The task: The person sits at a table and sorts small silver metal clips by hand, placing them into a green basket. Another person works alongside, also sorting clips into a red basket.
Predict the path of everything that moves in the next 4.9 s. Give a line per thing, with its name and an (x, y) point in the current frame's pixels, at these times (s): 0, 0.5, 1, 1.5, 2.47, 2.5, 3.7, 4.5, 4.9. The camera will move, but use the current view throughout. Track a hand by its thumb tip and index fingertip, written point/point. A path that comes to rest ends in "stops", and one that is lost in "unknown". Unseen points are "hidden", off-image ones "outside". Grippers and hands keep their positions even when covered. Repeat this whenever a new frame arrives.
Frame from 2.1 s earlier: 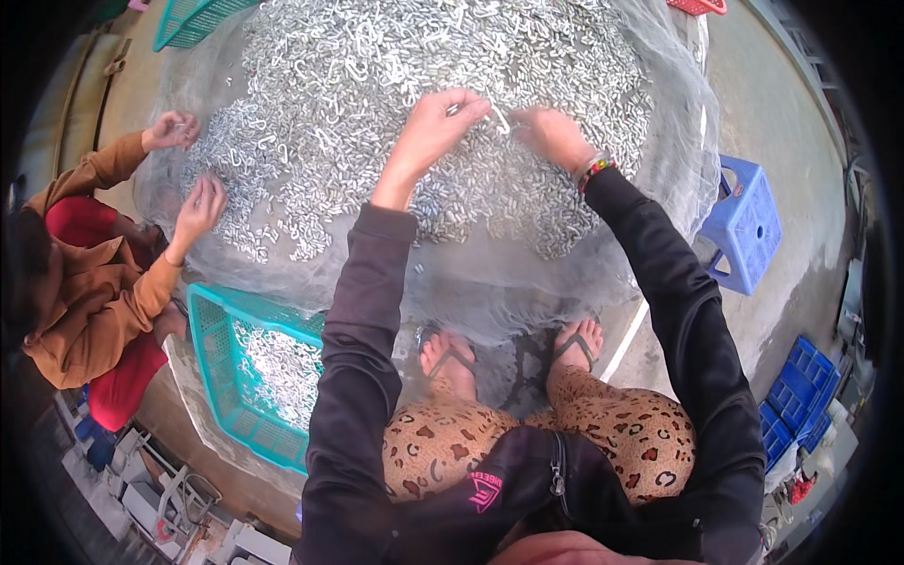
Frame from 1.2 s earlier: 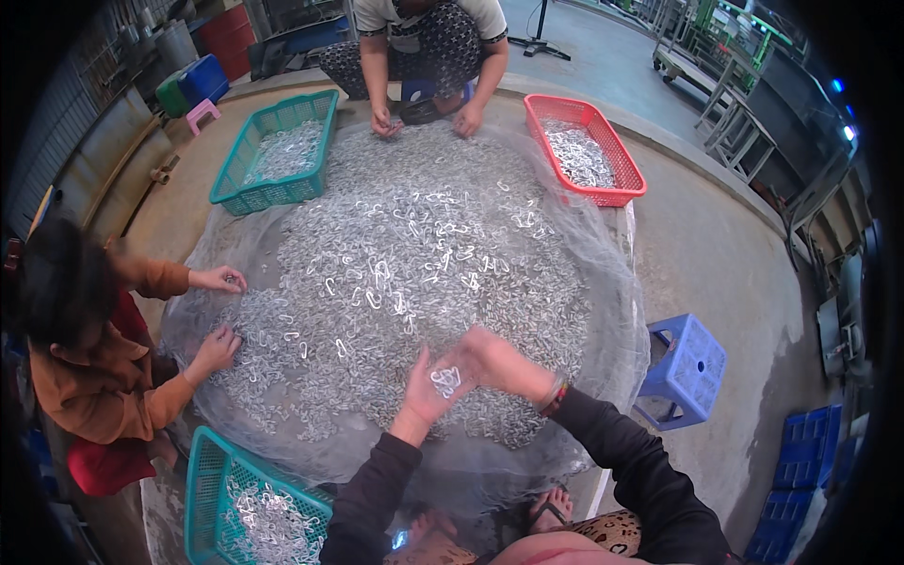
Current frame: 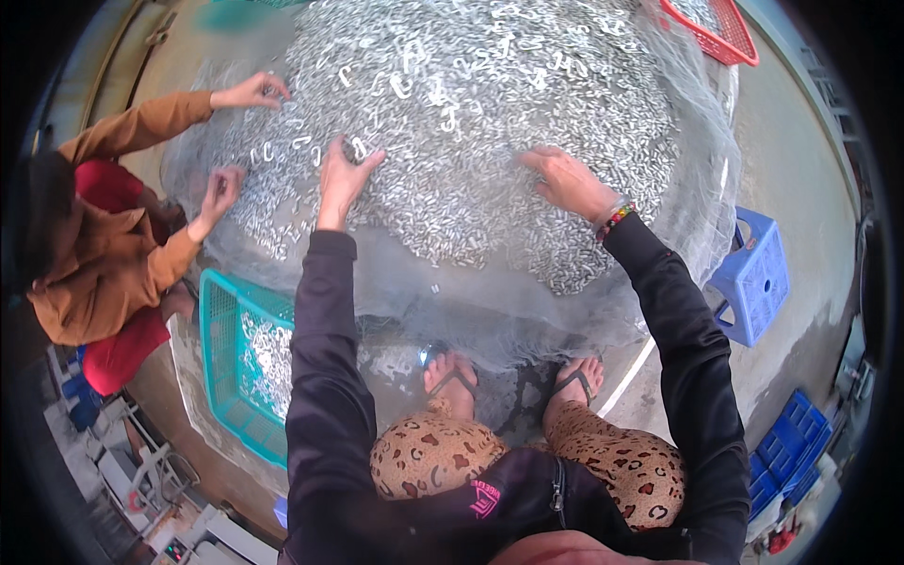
handful of silver metal hooks: hidden (434, 173) (487, 137) (474, 153) (451, 183) (450, 185) hidden hidden hidden
left hand: (375, 159)/(340, 138) (449, 196)/(420, 163) (505, 159)/(496, 135) (483, 168)/(488, 147) (463, 168)/(469, 155) (455, 167)/(464, 157) (489, 181)/(475, 141) (506, 174)/(495, 172) (511, 169)/(509, 169)
right hand: (541, 181)/(518, 152) (500, 195)/(497, 167) (574, 171)/(558, 156) (544, 167)/(542, 146) (513, 200)/(500, 174) (512, 203)/(497, 180) (544, 161)/(530, 157) (542, 152)/(532, 137) (543, 148)/(531, 136)

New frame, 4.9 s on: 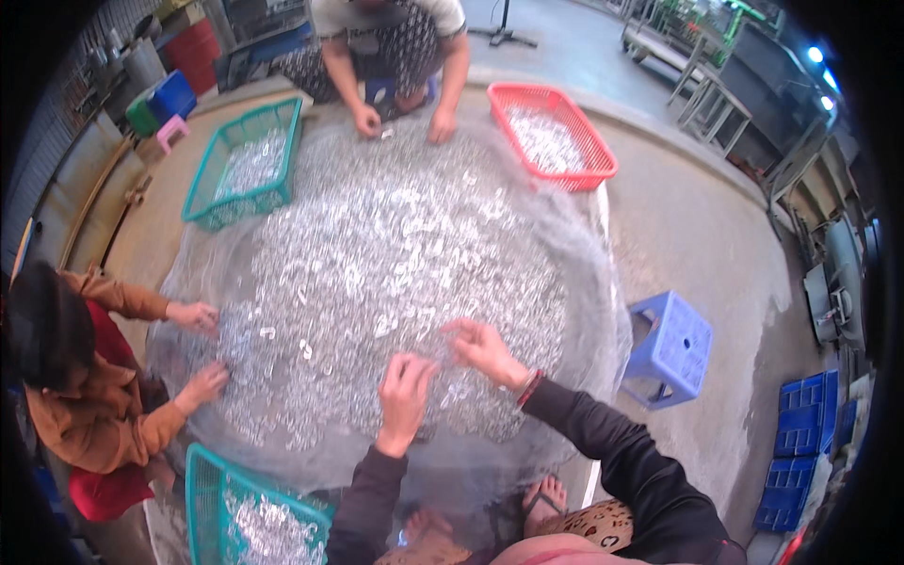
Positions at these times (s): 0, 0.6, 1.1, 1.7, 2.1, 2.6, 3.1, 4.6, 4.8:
handful of silver metal hooks: hidden (406, 367) hidden hidden hidden (386, 384) (419, 384) hidden hidden
tangled silver metal hooks: (452, 363) (468, 368) (475, 364) (484, 360) (465, 370) (470, 365) (475, 362) (433, 358) (442, 355)
left hand: (431, 363)/(430, 363) (422, 356)/(422, 349) (421, 378)/(412, 377) (422, 366)/(418, 358) (422, 359)/(421, 364) (372, 368)/(394, 385) (417, 371)/(425, 354) (426, 361)/(419, 355) (434, 364)/(424, 361)
right hand: (453, 340)/(443, 334) (454, 352)/(454, 351) (446, 372)/(441, 364) (471, 342)/(455, 346) (449, 352)/(441, 361) (451, 384)/(454, 380) (460, 348)/(462, 355) (447, 356)/(438, 352) (450, 349)/(445, 347)

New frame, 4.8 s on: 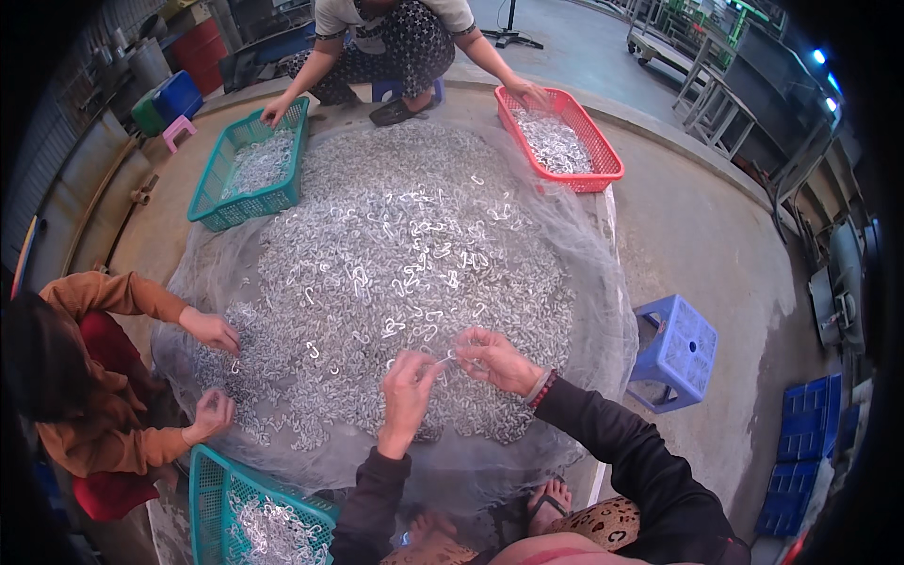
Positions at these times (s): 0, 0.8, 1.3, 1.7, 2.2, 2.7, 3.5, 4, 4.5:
tangled silver metal hooks: (449, 357) (475, 368) (446, 361) (468, 352) (451, 353) (452, 359) (456, 368) (461, 375) (449, 354)
left hand: (441, 366)/(432, 363) (416, 355)/(425, 353) (434, 366)/(432, 367) (448, 379)/(450, 381) (433, 363)/(436, 368) (436, 370)/(442, 376) (448, 376)/(442, 375) (445, 388)/(438, 390) (437, 374)/(430, 375)
right hand: (457, 351)/(453, 349) (461, 346)/(454, 350) (456, 349)/(455, 353) (458, 359)/(455, 357) (469, 346)/(464, 344) (470, 354)/(467, 348) (468, 358)/(470, 370) (475, 363)/(483, 377) (463, 351)/(475, 369)

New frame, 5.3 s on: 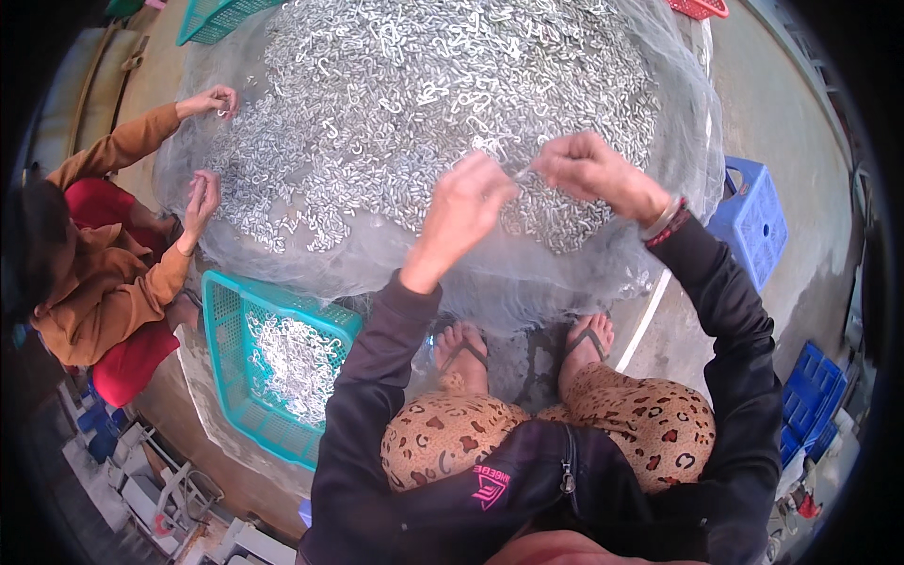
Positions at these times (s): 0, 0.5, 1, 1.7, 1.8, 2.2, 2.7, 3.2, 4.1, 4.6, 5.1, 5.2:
tangled silver metal hooks: (524, 172) (556, 180) (540, 160) (543, 159) (536, 158) (549, 143) (519, 135) (541, 139) (534, 151) (523, 151) (542, 185) (545, 188)
left hand: (516, 191)/(504, 190) (533, 201)/(527, 196) (527, 184)/(523, 182) (513, 179)/(517, 173) (510, 180)/(512, 175) (542, 177)/(535, 172) (497, 149)/(495, 147) (525, 163)/(525, 153) (520, 170)/(516, 167) (509, 164)/(501, 159) (526, 204)/(520, 202) (527, 206)/(522, 204)
right hand: (538, 168)/(558, 190) (574, 169)/(595, 191) (554, 153)/(571, 182) (560, 148)/(578, 175) (561, 149)/(580, 175) (561, 134)/(590, 145) (541, 115)/(547, 126) (558, 125)/(559, 145) (543, 132)/(556, 160) (537, 133)/(557, 168) (562, 169)/(563, 187) (563, 172)/(561, 188)

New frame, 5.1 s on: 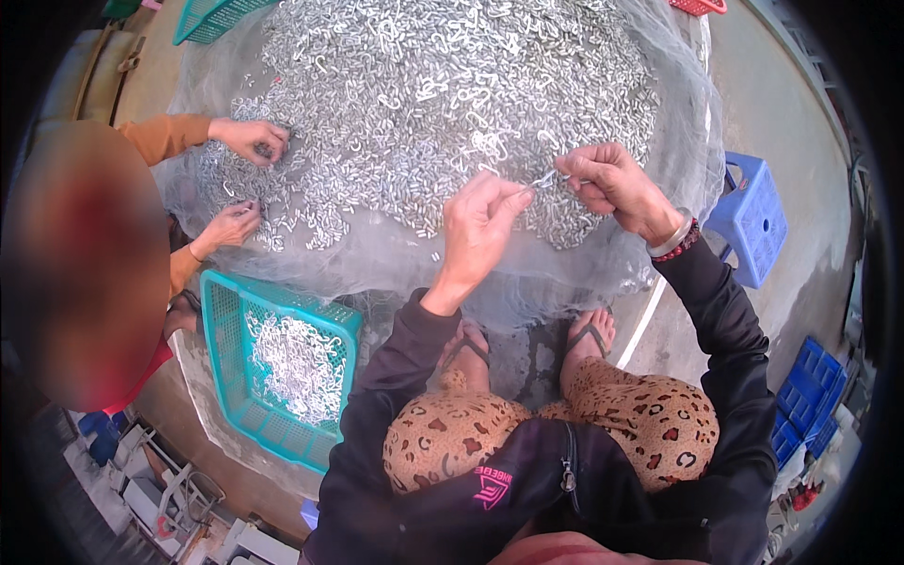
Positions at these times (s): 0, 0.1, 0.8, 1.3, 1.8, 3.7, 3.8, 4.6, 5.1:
handful of silver metal hooks: hidden hidden (447, 163) (462, 157) (525, 193) hidden hidden hidden hidden
tangled silver metal hooks: (544, 179) (546, 183) (611, 138) (611, 165) (523, 203) hidden hidden hidden hidden
handful of silver metal hooks: hidden hidden hidden hidden hidden hidden hidden (479, 136) (438, 131)
left hand: (527, 199)/(522, 197) (529, 201)/(524, 199) (432, 150)/(446, 148) (457, 148)/(471, 129) (499, 170)/(521, 162) (499, 151)/(484, 131) (496, 144)/(484, 128) (477, 131)/(481, 114) (422, 93)/(450, 107)
right hand: (563, 163)/(564, 182) (564, 166)/(562, 183) (616, 114)/(619, 144) (603, 129)/(579, 141) (513, 202)/(466, 170) (577, 190)/(583, 192) (581, 187)/(586, 190) (578, 157)/(584, 153) (584, 155)/(601, 174)

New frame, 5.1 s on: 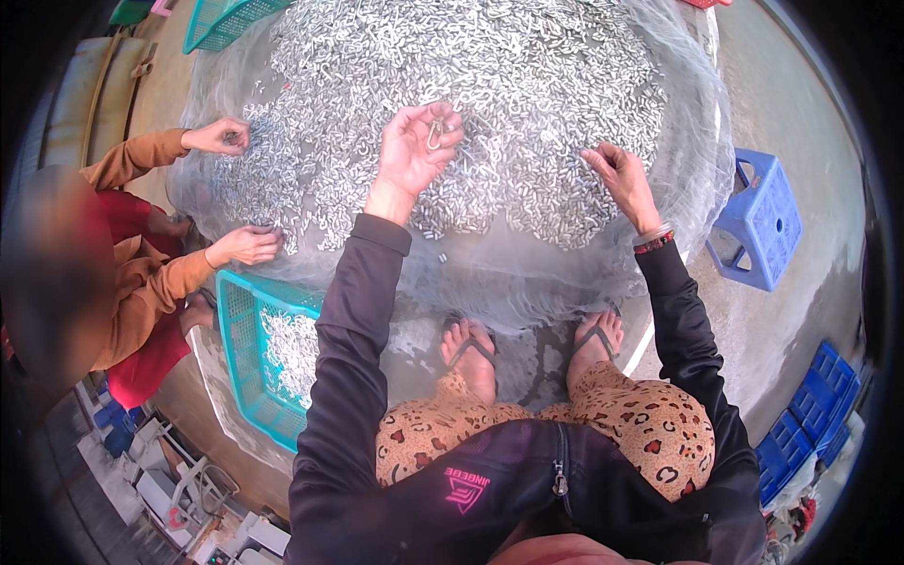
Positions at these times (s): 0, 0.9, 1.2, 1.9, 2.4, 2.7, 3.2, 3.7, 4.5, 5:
handful of silver metal hooks: (435, 133) (453, 149) (461, 144) (475, 134) (467, 134) (475, 146) (463, 131) (477, 140) (497, 152) (452, 158)
handful of silver metal hooks: hidden (568, 152) (585, 157) (623, 171) (585, 156) (581, 164) hidden hidden hidden (606, 180)
left hand: (419, 97)/(446, 110) (465, 133)/(467, 134) (498, 158)/(484, 156) (487, 141)/(478, 133) (485, 144)/(473, 137) (493, 159)/(481, 155) (478, 97)/(474, 128) (504, 187)/(498, 175) (526, 159)/(523, 168) (462, 135)/(465, 134)
right hand: (583, 152)/(602, 170) (560, 137)/(570, 148) (580, 142)/(592, 145) (607, 140)/(599, 145) (595, 139)/(567, 124) (586, 138)/(569, 145) (544, 167)/(538, 162) (529, 180)/(532, 178) (558, 167)/(560, 161) (612, 165)/(609, 166)

